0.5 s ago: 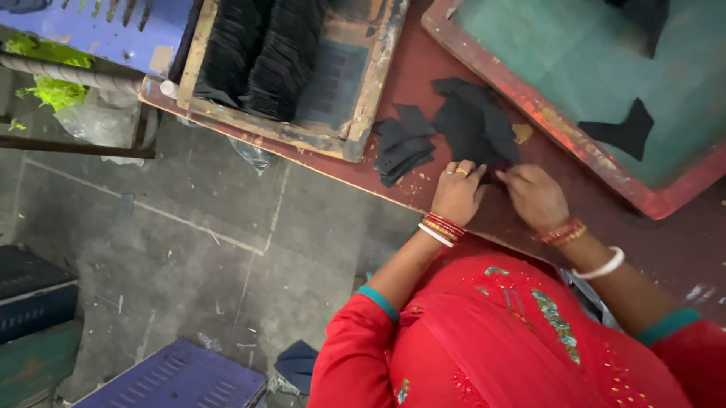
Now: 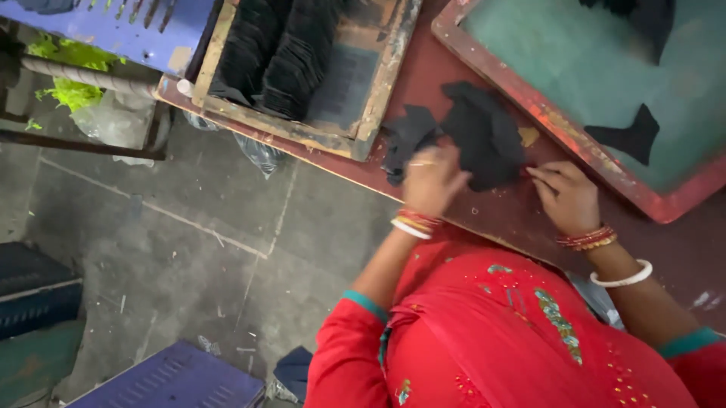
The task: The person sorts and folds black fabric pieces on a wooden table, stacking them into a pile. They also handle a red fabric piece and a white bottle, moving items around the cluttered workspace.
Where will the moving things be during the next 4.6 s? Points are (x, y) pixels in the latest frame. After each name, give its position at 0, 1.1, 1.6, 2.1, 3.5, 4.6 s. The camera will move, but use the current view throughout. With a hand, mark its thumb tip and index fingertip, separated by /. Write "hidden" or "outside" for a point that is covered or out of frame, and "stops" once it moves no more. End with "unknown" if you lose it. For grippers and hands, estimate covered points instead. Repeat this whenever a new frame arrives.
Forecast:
black fabric piece: (490, 150) (488, 142) (411, 133) (402, 138) hidden hidden
black fabric piece: hidden hidden (480, 135) (467, 135) (400, 134) hidden
black fabric piece: hidden hidden hidden hidden (485, 154) (403, 138)
small red piece: (525, 171) (495, 173) (531, 168) (482, 152) (504, 192) (493, 168)
left hand: (463, 175)/(449, 150) (492, 189)/(484, 173) (459, 178)/(449, 161) (477, 176)/(474, 163) (488, 191)/(485, 175) (489, 192)/(487, 174)
right hand: (537, 182)/(531, 171) (507, 178)/(496, 169) (542, 181)/(535, 172) (490, 161)/(485, 154) (518, 196)/(508, 187) (502, 176)/(496, 168)

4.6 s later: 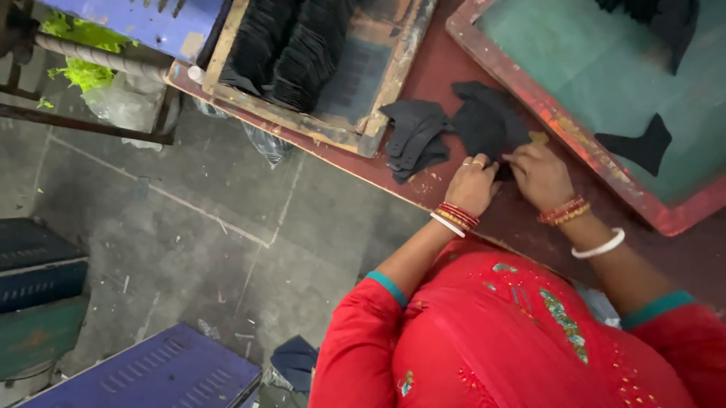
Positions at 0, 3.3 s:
left hand: (499, 185)/(497, 166) (376, 316)/(372, 303)
right hand: (514, 169)/(507, 161) (405, 254)/(403, 253)

